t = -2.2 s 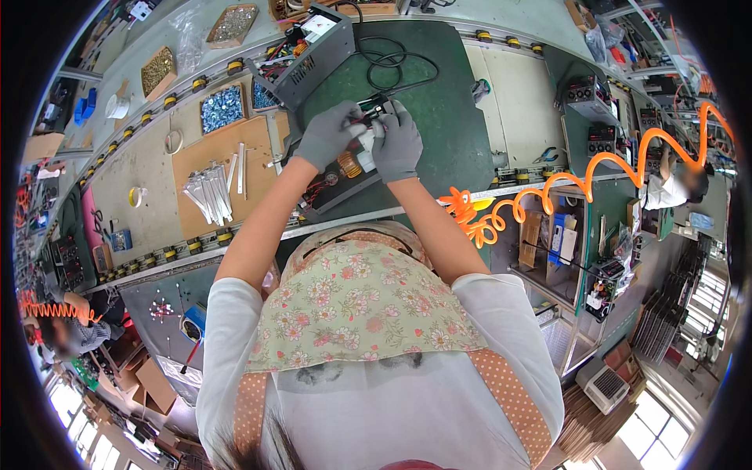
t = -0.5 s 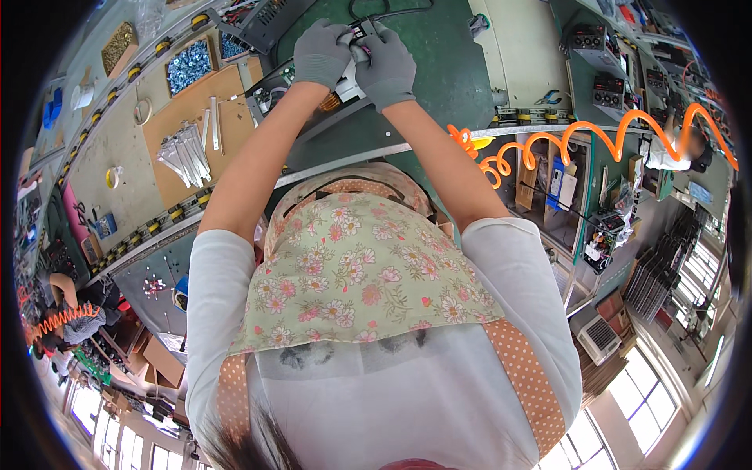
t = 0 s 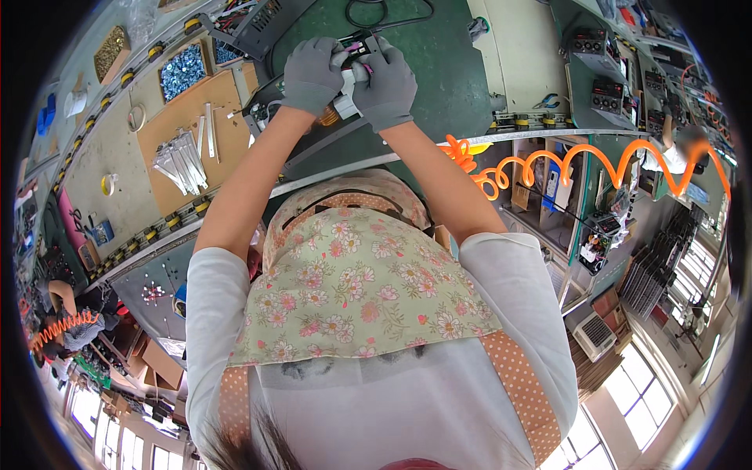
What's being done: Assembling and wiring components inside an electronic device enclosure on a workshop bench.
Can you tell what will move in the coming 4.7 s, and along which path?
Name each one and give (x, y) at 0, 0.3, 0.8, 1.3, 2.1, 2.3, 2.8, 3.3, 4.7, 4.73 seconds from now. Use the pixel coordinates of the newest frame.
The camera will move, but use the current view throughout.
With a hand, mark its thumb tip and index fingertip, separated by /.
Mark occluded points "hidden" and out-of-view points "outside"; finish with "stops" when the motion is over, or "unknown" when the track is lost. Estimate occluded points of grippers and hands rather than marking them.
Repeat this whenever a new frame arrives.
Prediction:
open grey metal enclosure with circuit board and wiring: (320, 101) (318, 99) (304, 74) (310, 73) (306, 70) (305, 70) (303, 73) (318, 66) (307, 79) (308, 79)
left hand: (342, 53)/(335, 47) (348, 47)/(342, 40) (328, 38)/(321, 21) (340, 28)/(336, 21) (322, 39)/(321, 31) (319, 39)/(319, 31) (332, 37)/(330, 28) (278, 61)/(265, 38) (253, 103)/(258, 85) (255, 104)/(257, 86)
right hand: (355, 66)/(363, 61) (357, 62)/(366, 57) (340, 31)/(345, 20) (359, 21)/(366, 14) (352, 37)/(362, 27) (351, 37)/(360, 28) (350, 40)/(361, 33) (360, 62)/(375, 55) (274, 64)/(272, 58) (274, 65)/(272, 59)

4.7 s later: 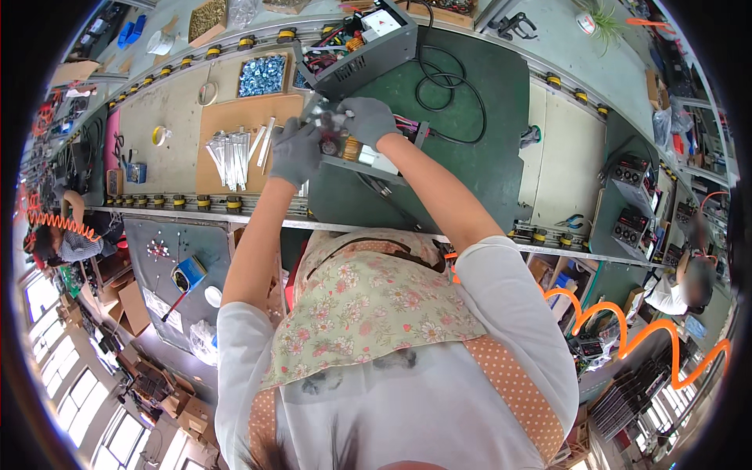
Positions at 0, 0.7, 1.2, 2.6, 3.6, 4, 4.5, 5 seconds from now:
left hand: (314, 146)/(321, 131) (329, 168)/(323, 145) (329, 165)/(326, 151) (330, 133)/(319, 125) (317, 138)/(289, 119) (317, 138)/(291, 120) (319, 140)/(295, 121) (319, 139)/(300, 121)
right hand: (342, 118)/(342, 111) (336, 159)/(336, 138) (332, 166)/(333, 135) (345, 126)/(340, 123) (343, 133)/(344, 128) (338, 132)/(343, 129) (340, 131)/(345, 129) (332, 126)/(340, 123)

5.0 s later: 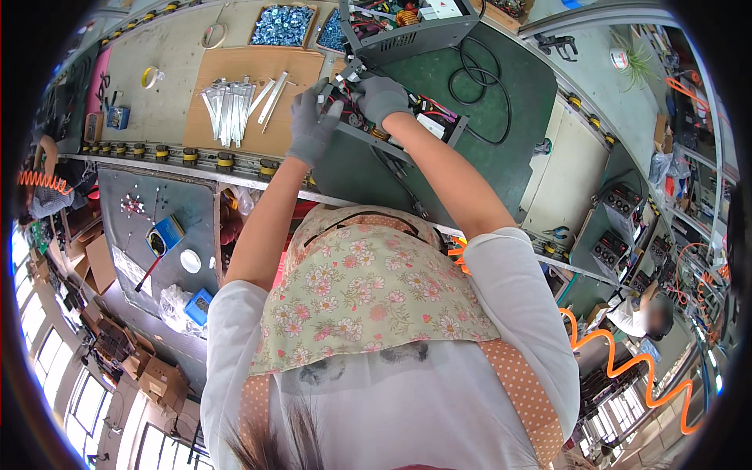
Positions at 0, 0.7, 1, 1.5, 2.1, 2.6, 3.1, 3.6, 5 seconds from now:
left hand: (342, 107)/(323, 83) (340, 103)/(324, 82) (340, 103)/(323, 82) (340, 103)/(323, 84) (339, 103)/(323, 85) (340, 103)/(324, 85) (342, 115)/(322, 89) (311, 105)/(310, 98) (321, 98)/(313, 83)
right hand: (355, 94)/(363, 92) (376, 74)/(377, 66) (387, 101)/(389, 91) (384, 89)/(377, 80) (385, 80)/(376, 80) (375, 93)/(369, 94) (339, 107)/(347, 101) (352, 102)/(348, 98) (366, 102)/(370, 96)

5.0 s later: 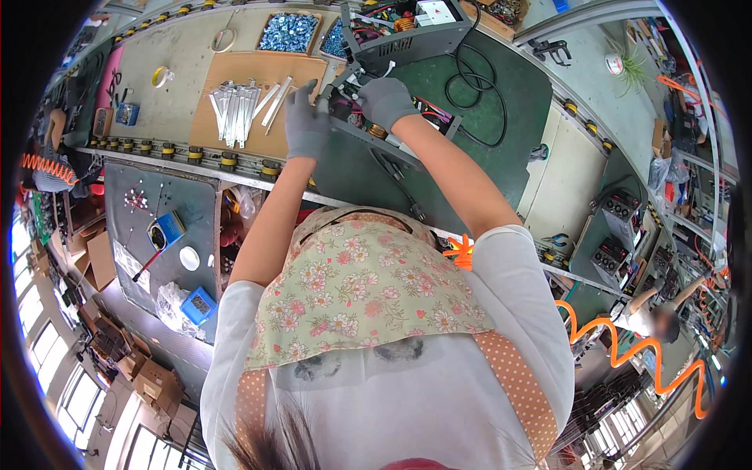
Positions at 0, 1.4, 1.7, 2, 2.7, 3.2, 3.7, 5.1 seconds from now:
left hand: (321, 99)/(314, 84) (326, 102)/(323, 94) (324, 99)/(318, 88) (315, 109)/(309, 95) (350, 99)/(336, 84) (353, 95)/(336, 73) (345, 100)/(337, 79) (325, 96)/(330, 76)
right hand: (365, 105)/(369, 100) (361, 99)/(360, 98) (352, 98)/(354, 96) (369, 88)/(376, 88) (368, 77)/(364, 84) (362, 91)/(359, 87) (351, 91)/(356, 86) (364, 83)/(366, 75)

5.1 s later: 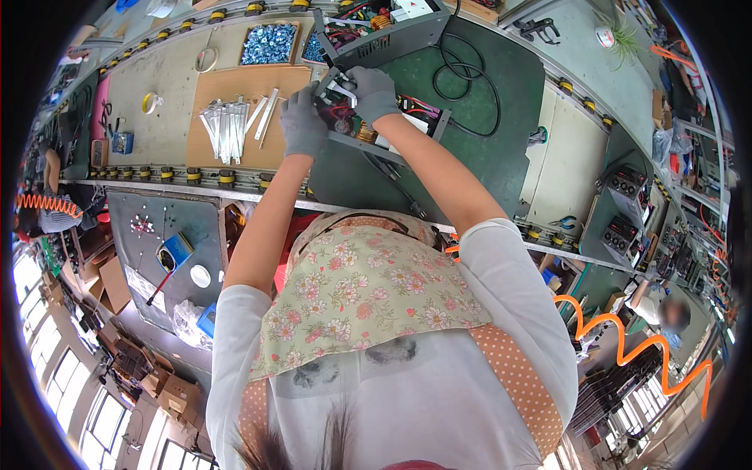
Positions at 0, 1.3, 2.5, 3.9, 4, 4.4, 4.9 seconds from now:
left hand: (311, 105)/(313, 84) (315, 109)/(316, 82) (322, 106)/(328, 86) (345, 140)/(345, 127) stops
right hand: (349, 86)/(350, 78) (346, 87)/(357, 86) (352, 109)/(359, 112) (359, 84)/(359, 81) (360, 85)/(361, 83) (351, 80)/(353, 79) (365, 74)/(363, 64)

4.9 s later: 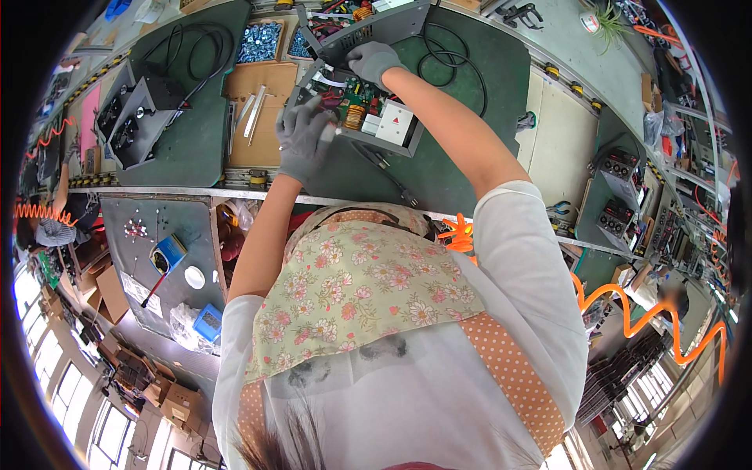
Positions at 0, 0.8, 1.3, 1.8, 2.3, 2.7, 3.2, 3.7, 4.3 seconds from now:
left hand: (332, 127)/(331, 115) (330, 126)/(329, 116) (313, 102)/(302, 93) (313, 95)/(303, 86) (306, 83)/(299, 79) (311, 91)/(302, 86) (305, 93)/(291, 80) stops
right hand: (349, 66)/(347, 57) (346, 78)/(353, 75) (353, 76)/(361, 75) (331, 64)/(328, 62) (329, 83)/(318, 74) (323, 90)/(321, 84) (337, 74)/(336, 71) (340, 70)/(335, 68) (334, 72)/(334, 70)

